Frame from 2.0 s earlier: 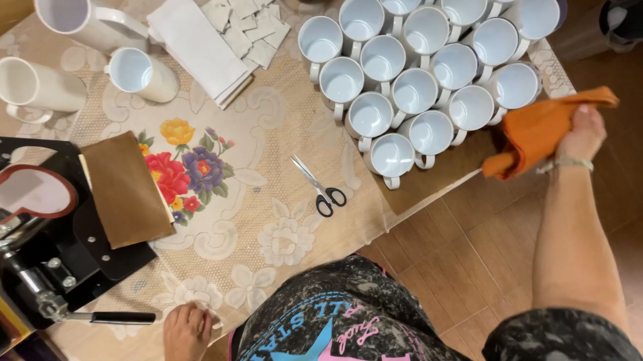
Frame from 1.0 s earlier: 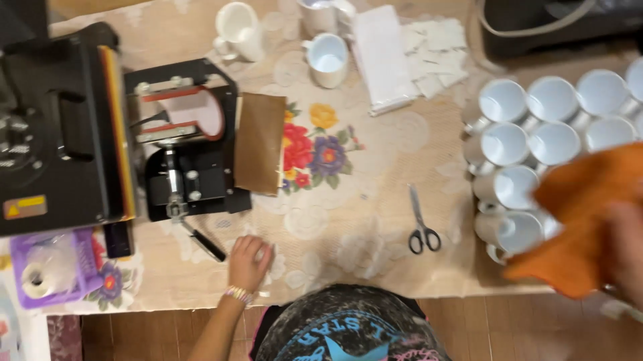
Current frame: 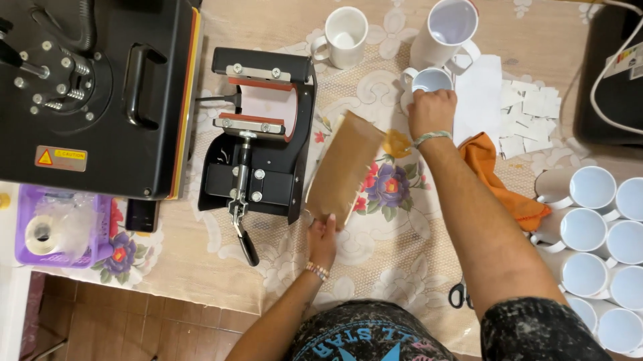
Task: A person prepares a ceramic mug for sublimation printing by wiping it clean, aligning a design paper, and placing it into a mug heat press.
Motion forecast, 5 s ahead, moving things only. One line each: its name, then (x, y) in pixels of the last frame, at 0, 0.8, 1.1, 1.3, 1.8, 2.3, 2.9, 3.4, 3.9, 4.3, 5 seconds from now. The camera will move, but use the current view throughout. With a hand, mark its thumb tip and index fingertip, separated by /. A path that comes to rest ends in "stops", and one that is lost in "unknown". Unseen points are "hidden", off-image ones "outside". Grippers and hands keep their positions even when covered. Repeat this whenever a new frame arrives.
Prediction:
white ceramic mug: (430, 86) (365, 245) (363, 240) (365, 232) (369, 230) (366, 229) (368, 233) (374, 235) (372, 234) (367, 232) (372, 229)
brown protective sheet: (344, 168) (370, 233) (370, 233) (370, 233) (370, 233) (370, 233) (394, 235) (355, 237) (349, 231) (344, 233) (362, 230)
left hand: (337, 216)/(339, 227) (338, 242)/(340, 235) (350, 252)/(347, 244) (352, 247)/(354, 239) (368, 227)/(352, 210) (363, 231)/(351, 211) (361, 234)/(351, 202) (371, 234)/(358, 200) (337, 240)/(321, 219) (330, 239)/(322, 224) (366, 253)/(364, 247)
right hand: (415, 105)/(418, 101) (382, 254)/(376, 243) (377, 245)/(373, 230) (379, 231)/(385, 202) (383, 226)/(389, 208) (370, 231)/(385, 209) (404, 231)/(414, 225) (392, 238)/(391, 235) (373, 244)/(382, 240) (370, 244)/(380, 244) (366, 242)/(378, 247)

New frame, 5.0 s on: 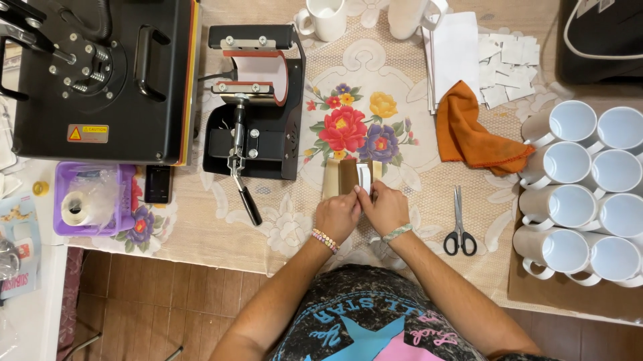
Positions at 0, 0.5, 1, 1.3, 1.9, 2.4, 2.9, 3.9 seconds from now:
white ceramic mug: (362, 178) (363, 181) (364, 185) (358, 184) (346, 182) (347, 175) (351, 183) (383, 206)
brown protective sheet: (351, 176) (355, 181) (360, 187) (354, 187) (342, 186) (356, 181) (370, 184) (385, 200)
left hand: (358, 202)/(357, 198) (360, 194)/(344, 177) (366, 193)/(353, 178) (369, 200)/(353, 170) (354, 211)/(346, 170) (381, 209)/(366, 207) (374, 223)/(374, 199) (359, 194)/(385, 192)
right hand: (357, 191)/(370, 198) (363, 191)/(376, 197) (365, 193)/(375, 193) (372, 195)/(373, 194) (358, 211)/(375, 182) (369, 202)/(375, 194) (384, 205)/(391, 196) (398, 227)/(396, 232)

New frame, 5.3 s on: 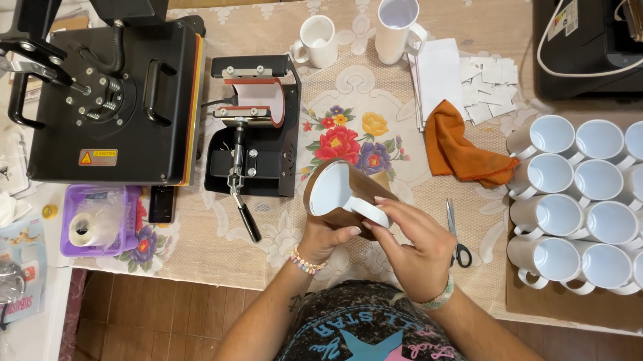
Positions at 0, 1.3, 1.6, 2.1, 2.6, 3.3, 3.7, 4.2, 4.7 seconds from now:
white ceramic mug: (344, 197) (369, 203) (365, 202) (347, 215) (352, 278) (353, 281) (344, 249) (340, 206) (338, 202)
brown protective sheet: (360, 197) (367, 204) (378, 204) (368, 232) (396, 283) (399, 288) (383, 244) (339, 213) (342, 200)
tan scorched paper sheet: hidden (343, 207) (359, 201) (347, 230) (365, 247) (370, 246) (375, 225) (322, 216) (326, 211)
left hand: (358, 227)/(356, 194) (324, 198)/(339, 201) (357, 207)/(354, 192) (352, 257)/(342, 187) (349, 286)/(345, 233) (349, 281)/(337, 226) (366, 287)/(348, 208) (331, 214)/(353, 178) (346, 219)/(335, 181)
right hand: (368, 219)/(378, 207) (382, 201)/(393, 194) (380, 203)/(390, 193) (382, 234)/(394, 216) (410, 285)/(410, 283) (415, 297)/(417, 290) (382, 283)/(398, 256) (365, 186)/(381, 225) (350, 216)/(366, 196)

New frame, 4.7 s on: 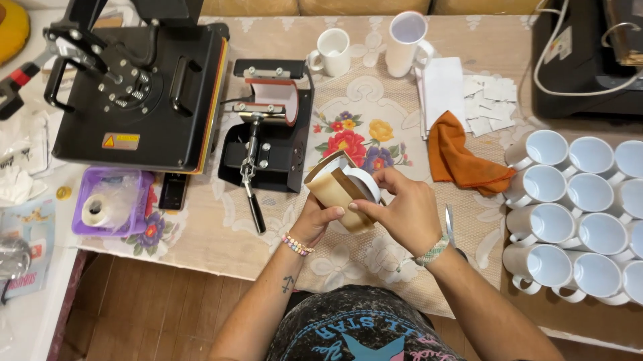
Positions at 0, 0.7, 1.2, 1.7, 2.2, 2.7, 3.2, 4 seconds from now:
white ceramic mug: (345, 193) (292, 190) (271, 173) (235, 213) (228, 255) (239, 249) (252, 230) (314, 107)
brown protective sheet: (349, 191) (309, 192) (290, 183) (273, 211) (273, 255) (284, 245) (296, 220) (317, 105)
tan scorched paper sheet: (334, 199) (298, 204) (283, 193) (260, 189) (245, 230) (260, 222) (278, 197) (319, 118)
left hand: (351, 209)/(343, 175) (315, 214)/(306, 181) (292, 206)/(286, 164) (255, 241)/(234, 171) (239, 245)/(235, 214) (248, 243)/(253, 204) (260, 242)/(262, 181) (249, 232)/(252, 219)
right hand: (355, 205)/(371, 187) (313, 206)/(325, 188) (296, 196)/(308, 182) (280, 231)/(287, 216) (282, 260)/(300, 256) (294, 258)/(305, 248) (299, 244)/(315, 230) (326, 114)/(334, 99)

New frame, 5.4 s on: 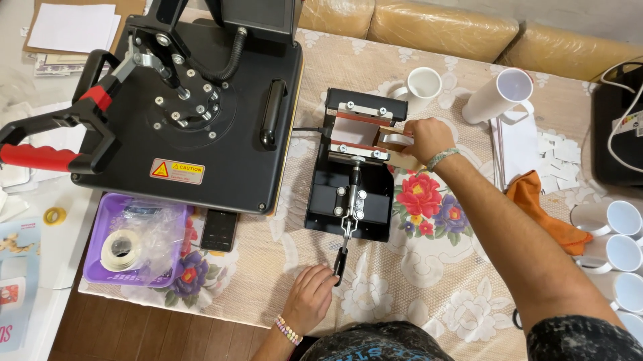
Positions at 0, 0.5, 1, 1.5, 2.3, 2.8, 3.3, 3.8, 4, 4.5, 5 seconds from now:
orange cloth: (541, 213) (541, 213) (541, 213) (541, 213) (541, 213) (541, 213) (541, 213) (541, 213) (541, 213) (552, 221) (536, 220)
white ceramic mug: (398, 143) (374, 134) (357, 132) (355, 131) (363, 127) stops
brown protective sheet: (396, 147) (372, 138) (355, 138) (353, 137) hidden hidden hidden hidden hidden hidden hidden
tan scorched paper sheet: (401, 159) (388, 150) hidden hidden hidden hidden hidden hidden hidden hidden hidden
black mug press lever: (340, 266) (338, 266) (342, 257) (340, 272) (354, 218) (368, 151) (366, 157) stops
left hand: (328, 288)/(337, 279) (324, 287)/(333, 278) (320, 267)/(348, 263) (341, 267)/(352, 263) (375, 216)/(361, 220) (378, 159)/(368, 192) (317, 60)/(306, 45) (287, 39)/outside (287, 40)/outside (358, 190)/(355, 178) (392, 284)/(395, 271)
right hand: (405, 150)/(408, 138) (388, 147)/(391, 129) (372, 136)/(369, 126) (365, 137)/(364, 126) (435, 128)/(433, 109) (491, 186)/(491, 174) (507, 217)/(505, 205) (524, 245)/(523, 238) (524, 242)/(524, 234) (502, 204)/(526, 187) (541, 218)/(544, 224)

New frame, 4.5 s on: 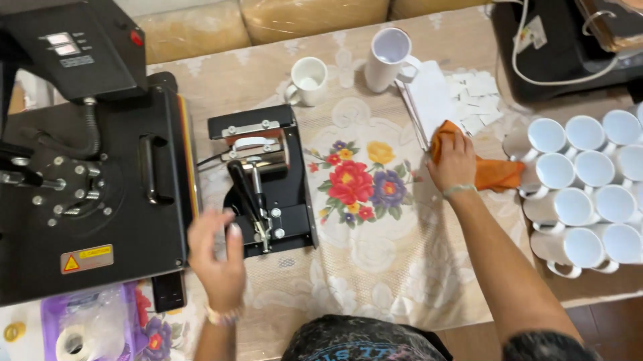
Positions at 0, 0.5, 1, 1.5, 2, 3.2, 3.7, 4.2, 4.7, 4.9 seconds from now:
orange cloth: (477, 165) (463, 176) (445, 283) (424, 266) (399, 261) (390, 243) stops
tall white stein mug: (388, 59) (388, 59) (388, 59) (388, 59) (388, 59) (322, 32) (319, 27) (359, 22) stops
left hand: (233, 227)/(227, 216) (313, 298)/(312, 284) (418, 267)/(408, 249) (402, 252)/(394, 237) (381, 256)/(379, 248) (371, 240)/(363, 217) stops
right hand: (429, 164)/(443, 140) (458, 170)/(465, 174) (438, 273)/(430, 235) outside (641, 259)/outside (325, 53)/outside (320, 42)/outside (351, 31)/outside (315, 56)/(320, 33) (307, 102)/(310, 88)

